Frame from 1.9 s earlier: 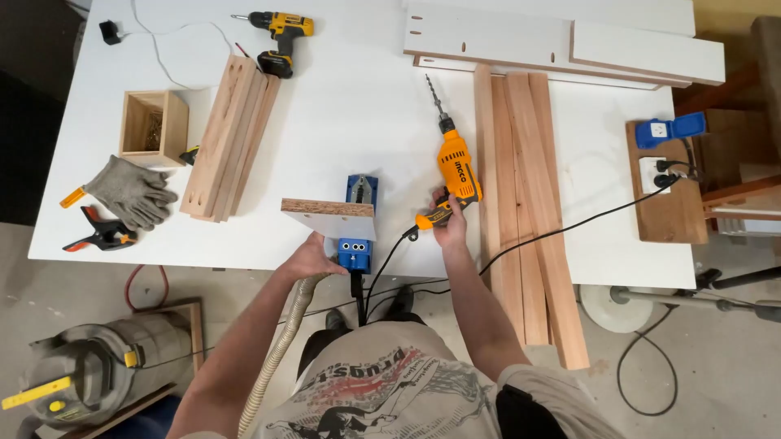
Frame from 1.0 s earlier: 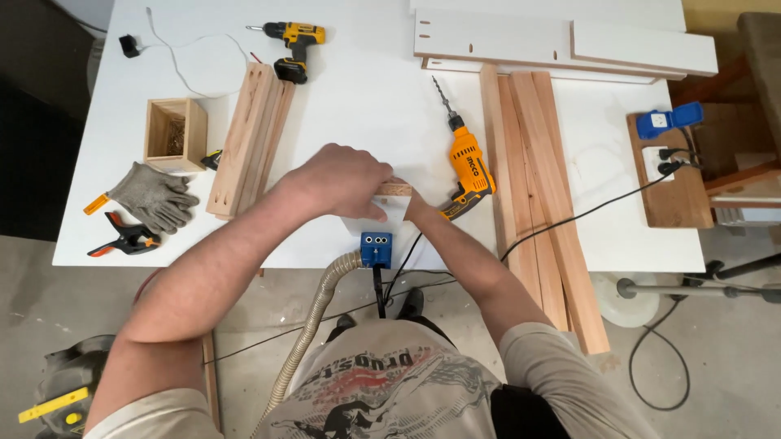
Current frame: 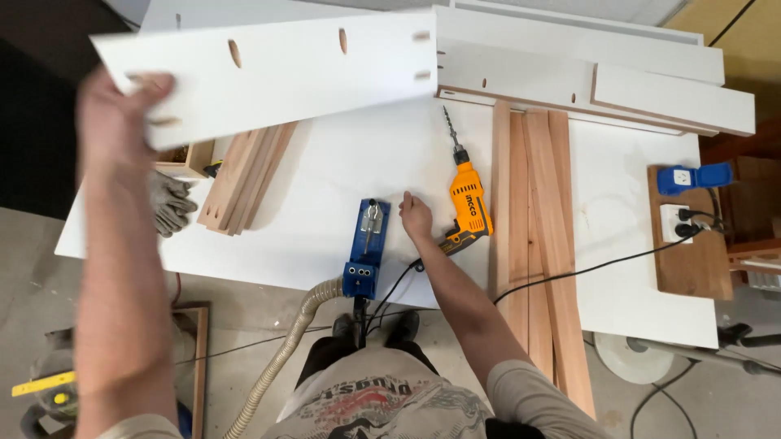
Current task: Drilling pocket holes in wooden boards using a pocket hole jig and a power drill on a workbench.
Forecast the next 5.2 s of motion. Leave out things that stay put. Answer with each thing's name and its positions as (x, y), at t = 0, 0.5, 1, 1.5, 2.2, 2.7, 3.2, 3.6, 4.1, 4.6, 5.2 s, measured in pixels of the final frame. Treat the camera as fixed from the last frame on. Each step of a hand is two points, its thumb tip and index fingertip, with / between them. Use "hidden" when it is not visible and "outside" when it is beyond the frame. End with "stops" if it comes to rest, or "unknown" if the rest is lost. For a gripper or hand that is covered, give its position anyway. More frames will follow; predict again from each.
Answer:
white board with pocket holes: (275, 73) (362, 58) (363, 51) (360, 58) stops
plain white board: (672, 99) (672, 99) (672, 99) (672, 99) (670, 94) (679, 93) (594, 138) (442, 211) (386, 268) (469, 278) (463, 281)
left hand: (170, 83)/(157, 67) (353, 115)/(346, 112) (358, 96)/(354, 99) (364, 139)/(354, 142) (361, 163)/(358, 150) (362, 164)/(358, 150) (361, 147)/(362, 143) (376, 233)/(364, 225) (332, 248)/(325, 214) (450, 330)/(455, 248) (450, 253)/(519, 303)
right hand: (409, 192)/(400, 209) (402, 190)/(405, 209) (399, 190)/(403, 208) (405, 184)/(404, 205) (621, 82)/(616, 106) (641, 85)/(633, 95) (494, 184)/(508, 179) (413, 264)/(408, 246) (427, 347)/(454, 326) (459, 410)/(479, 400) (348, 434)/(382, 357)

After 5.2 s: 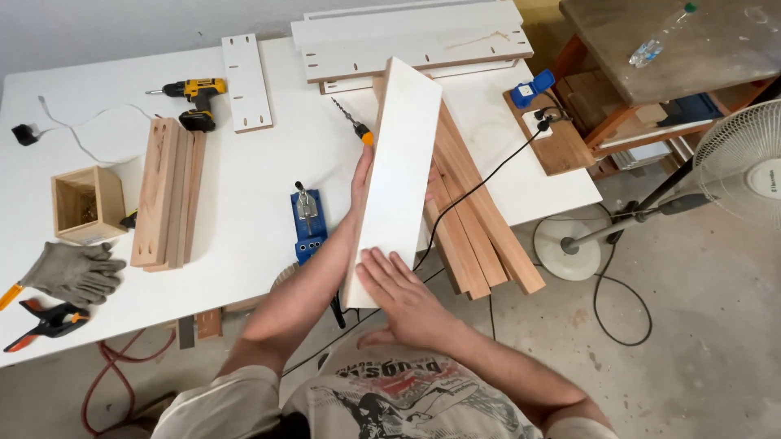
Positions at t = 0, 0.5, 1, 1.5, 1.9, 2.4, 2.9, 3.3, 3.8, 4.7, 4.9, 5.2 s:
plain white board: (394, 183) (384, 220) (368, 185) (367, 165) (386, 156) (360, 159) (347, 147) (354, 121) (315, 136) (308, 201) (311, 208) (312, 208)
left hand: (368, 142)/(429, 155) (360, 180)/(420, 182) (355, 144)/(406, 151) (362, 119)/(379, 124) (359, 175)/(353, 169) (311, 331)/(306, 342) (314, 306)/(310, 318) (281, 227)/(279, 215) (305, 205)/(301, 202) (306, 241)/(306, 231) (306, 245)/(306, 233) (300, 253)/(305, 234)
right hand: (358, 347)/(357, 266) (470, 79)/(498, 45) (329, 318)/(323, 227) (358, 293)/(398, 230) (419, 220)/(433, 213) (402, 215)/(414, 210) (396, 210)/(408, 206) (425, 171)/(436, 161) (337, 128)/(338, 80) (320, 232)/(341, 243) (322, 235)/(341, 245) (329, 239)/(349, 243)

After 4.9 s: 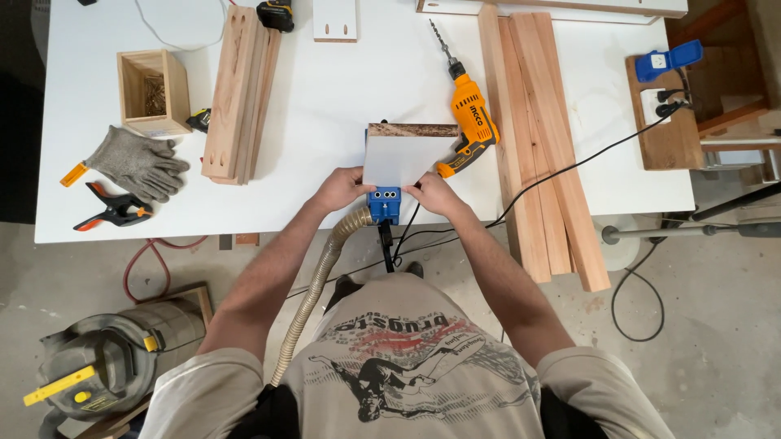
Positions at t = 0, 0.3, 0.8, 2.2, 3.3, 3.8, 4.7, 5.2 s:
orange corded power drill: (472, 112) (472, 112) (472, 112) (472, 112) (478, 110) (517, 143) (413, 267) (395, 247)
plain white board: (405, 156) (402, 155) (402, 156) (404, 166) (387, 176) (396, 164) (419, 156) (424, 154)
left hand: (375, 188)/(378, 175) (366, 194)/(374, 174) (367, 191)/(372, 181) (386, 201)/(373, 181) (386, 204)/(364, 183) (382, 230)/(367, 186) stops
right hand: (398, 182)/(415, 198) (400, 187)/(420, 196) (398, 185)/(418, 194) (366, 115)/(360, 140) (474, 136)/(459, 144) (511, 187)/(511, 190) (467, 314)/(484, 306) (449, 299)/(465, 284)

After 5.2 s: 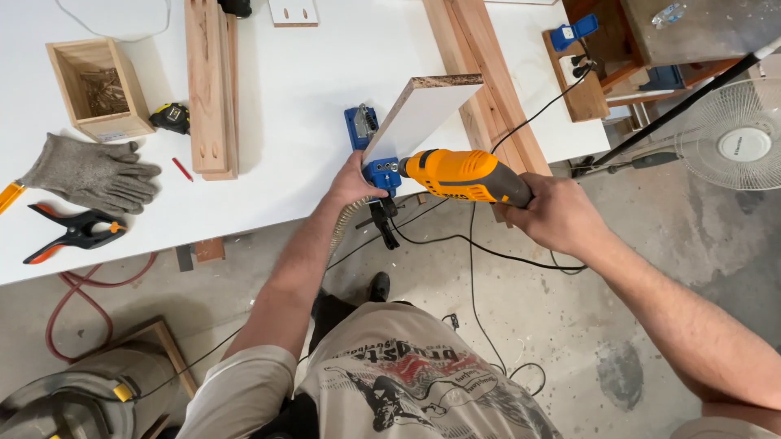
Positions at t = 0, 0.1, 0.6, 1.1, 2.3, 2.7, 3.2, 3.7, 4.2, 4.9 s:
orange corded power drill: (461, 174) (456, 171) (435, 169) (434, 172) (546, 196) (510, 162) (435, 92) (435, 85) stops
plain white board: (416, 117) (415, 117) (415, 116) (421, 124) (417, 121) (404, 116) (370, 130) (364, 143) (380, 134) (383, 127)
left hand: (391, 198)/(367, 158) (390, 198)/(366, 158) (389, 196)/(366, 158) (391, 194)/(367, 158) (390, 195)/(367, 154) (391, 197)/(366, 158) (380, 197)/(350, 154) (374, 164)/(362, 166) (386, 161)/(372, 151) (382, 159)/(370, 153)
right hand: (505, 217)/(512, 203) (503, 210)/(508, 198) (472, 203)/(480, 187) (467, 206)/(478, 183) (596, 237)/(618, 241) (512, 195)/(508, 191) (442, 117)/(436, 117) (448, 104)/(445, 128) (368, 112)/(362, 101) (399, 162)/(394, 158)

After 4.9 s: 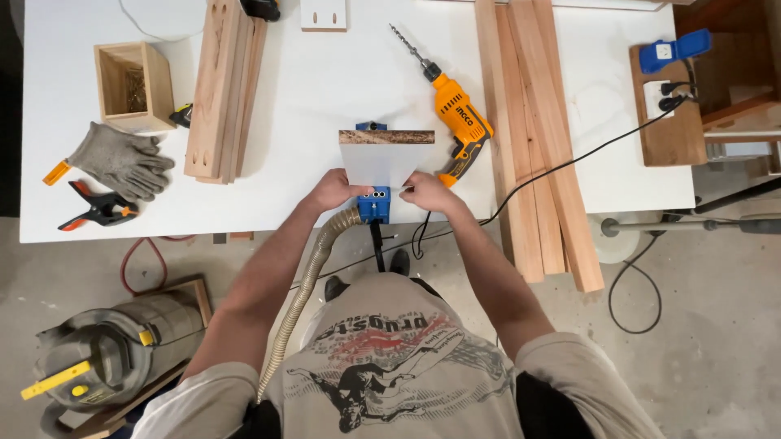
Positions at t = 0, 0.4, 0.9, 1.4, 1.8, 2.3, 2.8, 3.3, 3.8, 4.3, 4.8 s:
orange corded power drill: (461, 113) (461, 113) (461, 113) (461, 113) (461, 113) (461, 113) (464, 109) (526, 236) (444, 294) (416, 270) (406, 258)
plain white board: (384, 157) (385, 155) (379, 155) (379, 163) (379, 163) (378, 171) (373, 178) (392, 164) (403, 164) stops
left hand: (375, 192)/(369, 182) (377, 201)/(372, 180) (373, 203)/(368, 183) (372, 204)/(367, 184) (370, 204)/(364, 182) (373, 207)/(363, 185) (373, 209)/(348, 212) (372, 224)/(357, 179) (371, 238)/(359, 194) stops
right hand: (399, 195)/(399, 189) (389, 188)/(400, 195) (390, 189)/(397, 194) (353, 129)/(359, 117) (355, 129)/(363, 136) (387, 133)/(399, 105) (463, 134)/(458, 135) (540, 290)/(564, 290) (480, 351)/(508, 327) (452, 323)/(483, 299) (443, 314)/(471, 288)

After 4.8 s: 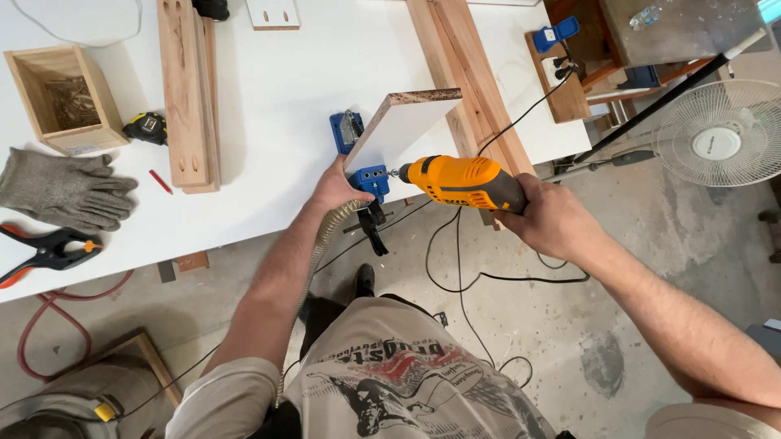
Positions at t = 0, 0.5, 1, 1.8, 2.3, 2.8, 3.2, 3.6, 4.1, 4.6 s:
orange corded power drill: (461, 180) (440, 178) (435, 178) (435, 177) (535, 202) (464, 136) (412, 80) (410, 74) stops
plain white board: (395, 128) (396, 127) (402, 135) (402, 129) (392, 126) (370, 132) (333, 155) (328, 161) (353, 143) (355, 137)
left hand: (377, 201)/(350, 163) (375, 198)/(350, 162) (377, 197)/(351, 163) (378, 198)/(353, 163) (379, 199)/(346, 157) (380, 196)/(340, 157) (363, 202)/(322, 182) (363, 205)/(332, 198) (370, 160)/(354, 146) (357, 166)/(346, 157)
right hand: (497, 222)/(509, 198) (476, 213)/(486, 191) (473, 215)/(483, 190) (471, 206)/(480, 184) (577, 242)/(588, 214) (468, 165)/(462, 163) (419, 104)/(414, 103) (418, 94)/(415, 106) (348, 113)/(355, 112) (324, 93)/(341, 105)

